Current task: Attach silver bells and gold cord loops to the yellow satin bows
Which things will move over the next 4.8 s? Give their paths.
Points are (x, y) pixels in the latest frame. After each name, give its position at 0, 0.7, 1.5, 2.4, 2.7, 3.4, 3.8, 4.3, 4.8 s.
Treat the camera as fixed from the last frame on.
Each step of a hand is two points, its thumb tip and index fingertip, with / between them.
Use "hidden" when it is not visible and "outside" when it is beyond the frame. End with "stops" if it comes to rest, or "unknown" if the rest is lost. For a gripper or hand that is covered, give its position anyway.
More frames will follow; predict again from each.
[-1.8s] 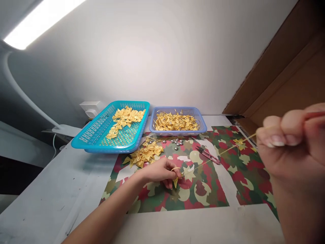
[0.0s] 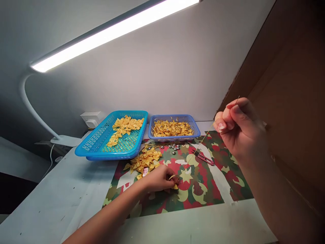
yellow satin bow with bell and cord loop: (176, 184) (176, 186) (168, 176) stops
needle with yellow thread: (204, 138) (198, 134) (179, 137) (168, 160) (170, 157) (173, 165) (175, 164) (179, 161) (180, 162)
left hand: (174, 187)/(177, 188) (176, 187)/(173, 188) (161, 134)/(163, 144) (166, 156)/(169, 169) (168, 160)/(172, 177) (176, 169)/(182, 189) (180, 177)/(185, 174) (170, 202)/(175, 170) (167, 174)/(173, 163)
right hand: (232, 107)/(234, 109) (219, 98)/(222, 101) (193, 131)/(192, 134) (176, 163)/(169, 162) (174, 160)/(166, 154) (174, 165)/(170, 168) (182, 164)/(180, 168) (187, 158)/(187, 162) (185, 158)/(186, 162)

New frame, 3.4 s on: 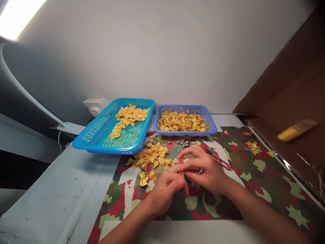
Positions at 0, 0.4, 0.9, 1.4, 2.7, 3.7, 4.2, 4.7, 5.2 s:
needle with yellow thread: (182, 170) (184, 169) (190, 167) (192, 169) (199, 158) (203, 150) (200, 141) (179, 155) (172, 157)
left hand: (186, 177)/(192, 203) (191, 188)/(197, 182) (176, 211)/(184, 175) (174, 179)/(181, 166) (169, 159)/(174, 162) (172, 177)/(171, 177) (203, 140)/(199, 154) (185, 135)/(181, 145) (177, 132)/(169, 139)
right hand: (182, 170)/(179, 174) (194, 171)/(192, 176) (202, 165)/(201, 170) (199, 164)/(199, 170) (203, 153)/(206, 158) (212, 144)/(215, 148) (201, 138)/(199, 139) (176, 163)/(177, 166) (174, 168)/(174, 172)

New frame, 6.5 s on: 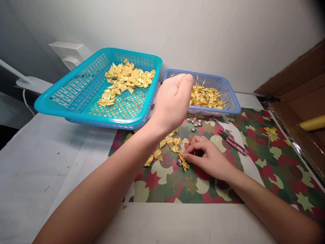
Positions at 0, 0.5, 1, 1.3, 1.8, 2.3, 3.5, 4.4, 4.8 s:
needle with yellow thread: (186, 127) (184, 126) (181, 121) (180, 119) (179, 118) hidden hidden hidden hidden
left hand: (194, 66)/(183, 95) (186, 69)/(180, 94) unknown

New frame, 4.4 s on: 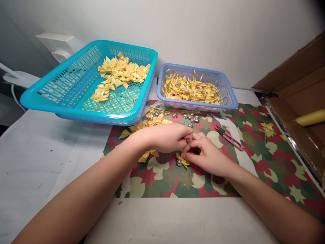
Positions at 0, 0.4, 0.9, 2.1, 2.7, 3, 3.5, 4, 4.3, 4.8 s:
yellow satin bow with bell and cord loop: (182, 160) (182, 159) (191, 144) (186, 144) (178, 144) (177, 144) (176, 143) (177, 144) (181, 142) (179, 142)
pink thread snips: (230, 138) (230, 138) (230, 138) (229, 138) (199, 144) (197, 144) (195, 142) (196, 142) (210, 135) (229, 136)
left hand: (184, 143)/(184, 148) (182, 142)/(179, 141) (190, 138)/(178, 141) (189, 135)/(176, 137) (188, 133)/(175, 137) (188, 133)/(174, 136) (186, 133)/(174, 136) (186, 134)/(174, 136) (182, 127)/(174, 135) (170, 155)/(160, 165)
right hand: (183, 154)/(184, 159) (183, 153)/(185, 159) (192, 142)/(191, 147) (230, 140)/(236, 144) (203, 142)/(206, 153) (201, 142)/(206, 153) (197, 139)/(204, 150) (197, 139)/(207, 152) (212, 137)/(210, 140) (187, 136)/(187, 139)

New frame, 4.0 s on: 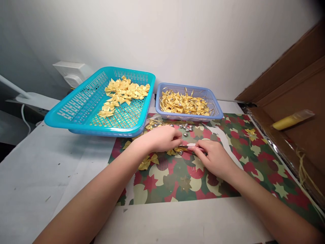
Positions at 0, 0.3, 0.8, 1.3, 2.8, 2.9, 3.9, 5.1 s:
yellow satin bow with bell and cord loop: (175, 151) (178, 149) (176, 149) (206, 150) (217, 150) (217, 150) (221, 157) (210, 152)
pink thread snips: (191, 148) (202, 142) (217, 142) (217, 142) (217, 142) (217, 142) (217, 142) (220, 154)
left hand: (182, 141)/(172, 144) (178, 136)/(172, 143) (170, 160)/(162, 169) (194, 153)/(194, 166) (205, 155)/(200, 162) (205, 154)/(200, 162) (211, 157)/(202, 169) (209, 155)/(206, 168)
right hand: (192, 146)/(201, 156) (204, 144)/(204, 147) (183, 144)/(184, 146) (209, 144)/(205, 145) (220, 154)/(216, 162) (220, 155)/(215, 163) (222, 164)/(226, 171) (228, 154)/(218, 155)

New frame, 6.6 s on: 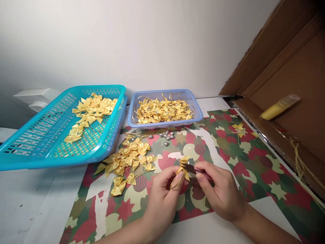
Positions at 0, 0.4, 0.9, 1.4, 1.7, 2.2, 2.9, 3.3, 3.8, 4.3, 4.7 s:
yellow satin bow with bell and cord loop: (183, 168) (183, 168) (183, 168) (181, 166) (182, 164) (180, 164) (181, 164) (181, 163) (182, 163) (183, 168) (189, 175)
pink thread snips: (196, 170) (196, 169) (199, 161) (200, 174) (199, 173) (198, 172) (197, 173) (197, 172) (198, 174) (206, 147) hidden
left hand: (186, 172)/(188, 183) (185, 171)/(187, 183) (180, 168)/(182, 185) (180, 169)/(185, 186) (183, 169)/(188, 186) (183, 170)/(189, 189) (184, 170)/(189, 188) (183, 170)/(188, 189) (183, 170)/(188, 190) (179, 168)/(182, 189) (186, 175)/(185, 196)
right hand: (200, 172)/(194, 174) (198, 171)/(195, 175) (203, 164)/(200, 170) (200, 176)/(198, 167) (198, 173)/(197, 167) (199, 173)/(198, 166) (198, 173)/(196, 167) (199, 174)/(196, 168) (201, 174)/(199, 169) (211, 152)/(207, 154) (203, 179)/(201, 182)

